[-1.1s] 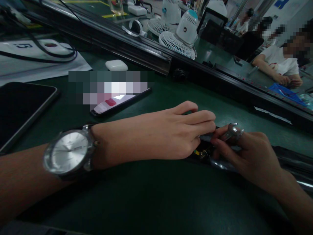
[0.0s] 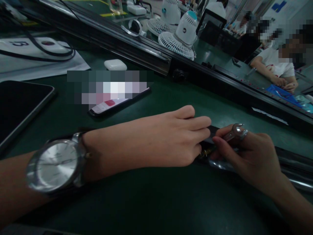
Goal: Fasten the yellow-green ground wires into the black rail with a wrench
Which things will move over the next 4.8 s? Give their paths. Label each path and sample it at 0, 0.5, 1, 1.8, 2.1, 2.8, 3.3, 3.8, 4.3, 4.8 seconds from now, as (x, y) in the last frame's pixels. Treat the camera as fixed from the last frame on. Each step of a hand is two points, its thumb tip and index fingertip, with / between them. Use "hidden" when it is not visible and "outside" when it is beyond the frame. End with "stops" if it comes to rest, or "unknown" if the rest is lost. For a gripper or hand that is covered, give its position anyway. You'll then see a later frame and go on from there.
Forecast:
silver open-end wrench: (229, 136) (231, 135) (237, 141) (235, 142) (234, 140) (231, 140) (231, 142) (233, 150) (238, 151) (238, 150)
left hand: (194, 149)/(187, 151) (189, 153)/(185, 155) (189, 155)/(186, 158) (186, 155)/(185, 157) (187, 156)/(186, 157) (185, 156)/(187, 157) (187, 154)/(185, 156) (186, 155)/(184, 156) (186, 155)/(185, 157) (188, 154)/(187, 157)
right hand: (213, 140)/(214, 143) (213, 138)/(216, 143) (217, 144)/(222, 149) (214, 144)/(220, 150) (216, 142)/(218, 149) (219, 143)/(215, 155) (217, 146)/(218, 164) (216, 157)/(214, 166) (222, 156)/(209, 151) (227, 157)/(217, 155)

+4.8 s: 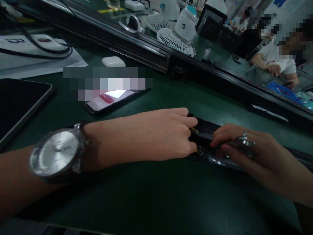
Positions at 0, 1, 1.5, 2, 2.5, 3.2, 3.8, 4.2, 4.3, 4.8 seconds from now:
silver open-end wrench: (233, 144) (239, 138) (246, 141) (241, 146) (233, 150) (234, 153) (233, 154) (236, 154) (235, 154) (234, 152)
right hand: (223, 151)/(213, 149) (230, 143)/(222, 144) (233, 149)/(231, 148) (226, 153)/(225, 151) (221, 156)/(220, 153) (220, 157)/(219, 157) (220, 158)/(220, 157) (221, 159)/(222, 156) (221, 158)/(222, 157) (223, 155)/(220, 155)

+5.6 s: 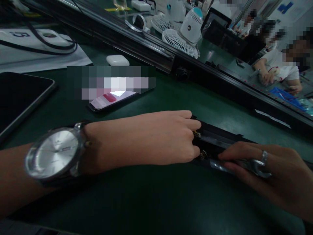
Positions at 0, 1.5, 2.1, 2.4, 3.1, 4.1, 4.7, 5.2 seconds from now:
silver open-end wrench: (241, 163) (243, 162) (239, 156) (242, 156) (248, 153) (245, 153) (253, 153) (246, 155)
right hand: (229, 170)/(221, 163) (235, 169)/(225, 166) (235, 166)/(226, 163) (236, 164)/(229, 162) (237, 159)/(233, 155) (234, 159)/(229, 155) (237, 158)/(237, 155) (228, 159)/(230, 156)

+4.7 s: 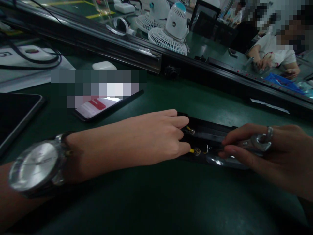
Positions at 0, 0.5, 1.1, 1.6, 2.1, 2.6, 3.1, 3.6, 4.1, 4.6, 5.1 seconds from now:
silver open-end wrench: (241, 144) (235, 147) (231, 155) (231, 157) (236, 154) (241, 150) (235, 153) (231, 154) (233, 158) (246, 150) (238, 148)
right hand: (227, 151)/(226, 148) (219, 153)/(220, 149) (220, 159)/(216, 158) (226, 166)/(216, 161) (234, 160)/(223, 160) (226, 153)/(227, 151) (221, 157)/(222, 154) (223, 156)/(218, 158) (227, 166)/(218, 164) (236, 155)/(233, 154) (223, 150)/(226, 150)

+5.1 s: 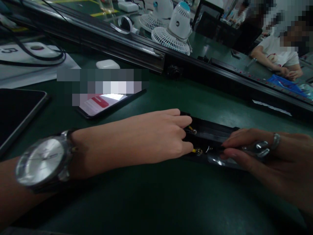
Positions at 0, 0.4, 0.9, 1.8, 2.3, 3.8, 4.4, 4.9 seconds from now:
silver open-end wrench: (241, 149) (236, 152) (234, 153) (246, 151) (241, 153) (241, 151) (237, 154) (231, 160)
right hand: (226, 150)/(229, 151) (223, 152)/(225, 154) (223, 155)/(221, 156) (237, 157)/(231, 152) (229, 161)/(224, 153) (229, 159)/(225, 151) (226, 163)/(220, 157) (233, 163)/(219, 163)

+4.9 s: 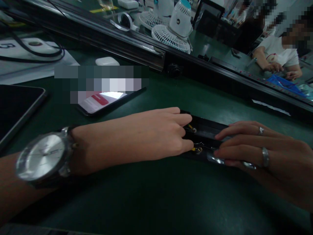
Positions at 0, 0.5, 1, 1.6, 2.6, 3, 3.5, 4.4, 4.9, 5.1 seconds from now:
silver open-end wrench: (230, 159) (242, 151) (241, 150) (233, 153) (242, 147) (240, 149) (236, 152) (241, 149) (236, 152) (236, 153)
right hand: (232, 161)/(218, 161) (234, 154)/(229, 151) (232, 153)/(230, 151) (222, 156)/(222, 155) (235, 151)/(233, 149) (232, 153)/(228, 152) (225, 155)/(221, 154) (235, 150)/(233, 149) (229, 154)/(225, 152) (228, 156)/(224, 155)

